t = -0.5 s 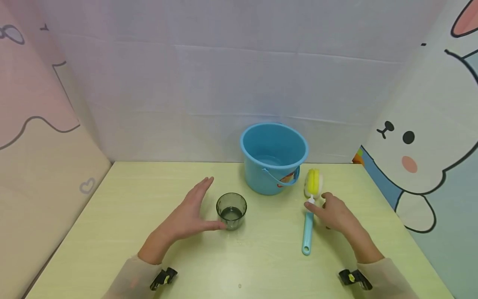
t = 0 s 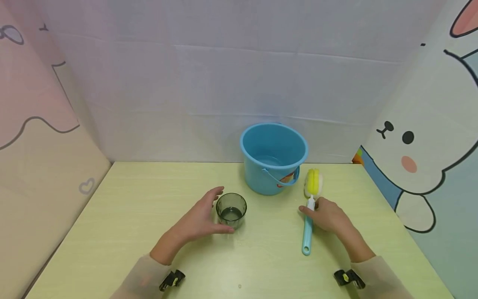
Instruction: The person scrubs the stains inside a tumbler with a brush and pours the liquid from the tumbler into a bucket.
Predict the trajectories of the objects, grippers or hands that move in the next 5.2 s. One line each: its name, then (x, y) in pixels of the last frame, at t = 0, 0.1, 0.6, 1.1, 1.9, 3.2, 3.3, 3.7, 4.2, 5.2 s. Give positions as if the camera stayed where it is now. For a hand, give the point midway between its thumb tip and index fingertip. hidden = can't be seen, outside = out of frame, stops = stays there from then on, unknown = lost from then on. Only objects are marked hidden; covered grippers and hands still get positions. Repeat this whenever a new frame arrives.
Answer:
dark glass tumbler: (231, 211) (231, 211) (231, 210) (231, 211) (231, 211) (233, 212) (233, 212) (235, 212) (236, 212) (242, 216)
yellow sponge brush with blue handle: (310, 209) (310, 209) (311, 210) (315, 205) (326, 189) (322, 165) (321, 165) (318, 168) (311, 170) (286, 179)
left hand: (227, 208) (228, 209) (231, 210) (231, 210) (230, 211) (232, 212) (232, 212) (234, 213) (235, 213) (240, 216)
right hand: (307, 211) (307, 211) (310, 212) (312, 205) (324, 187) (326, 172) (325, 171) (321, 172) (313, 173) (287, 179)

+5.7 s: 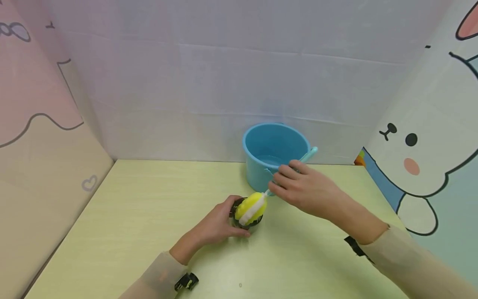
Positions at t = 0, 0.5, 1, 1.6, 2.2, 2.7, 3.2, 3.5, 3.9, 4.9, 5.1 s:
yellow sponge brush with blue handle: (273, 188) (263, 192) (261, 192) (262, 191) (263, 191) (263, 191) (260, 190) (262, 189) (265, 188) (270, 190) (271, 190)
right hand: (277, 187) (268, 192) (265, 192) (266, 191) (269, 192) (268, 193) (265, 191) (266, 190) (268, 190) (276, 191) (275, 192)

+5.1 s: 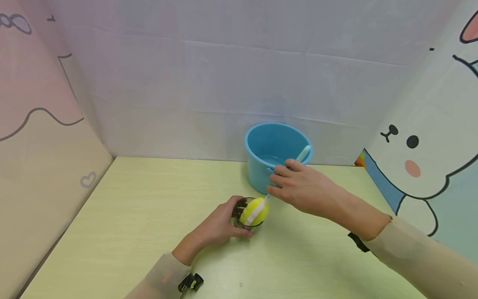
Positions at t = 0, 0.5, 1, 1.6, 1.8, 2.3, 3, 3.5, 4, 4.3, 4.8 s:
yellow sponge brush with blue handle: (273, 189) (269, 187) (269, 185) (276, 185) (277, 185) (278, 187) (275, 188) (273, 184) (279, 182) (283, 182) (285, 184)
right hand: (277, 192) (273, 188) (273, 186) (281, 186) (281, 187) (282, 188) (279, 190) (277, 187) (283, 184) (287, 184) (289, 186)

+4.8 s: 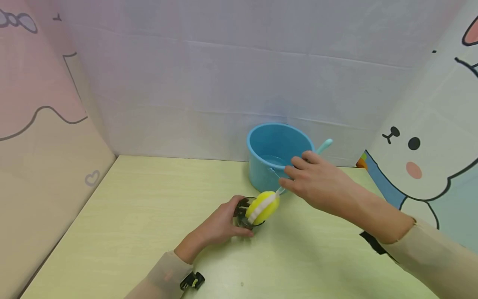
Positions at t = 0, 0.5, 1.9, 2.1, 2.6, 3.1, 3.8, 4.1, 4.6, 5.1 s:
right hand: (290, 186) (284, 188) (294, 182) (296, 184) (292, 188) (282, 188) (284, 182) (291, 181) (299, 183) (295, 188)

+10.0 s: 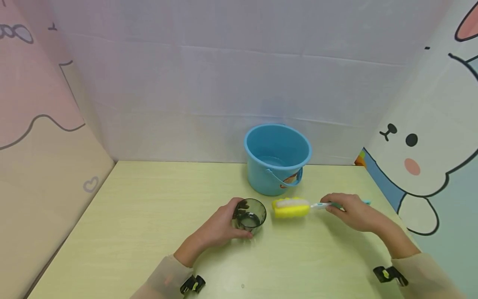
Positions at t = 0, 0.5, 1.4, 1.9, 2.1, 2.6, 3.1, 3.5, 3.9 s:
yellow sponge brush with blue handle: (320, 205) (318, 213) (313, 220) stops
right hand: (322, 207) (317, 213) (312, 223) (312, 216) (315, 206) (317, 178) (317, 147) (311, 138) (306, 136)

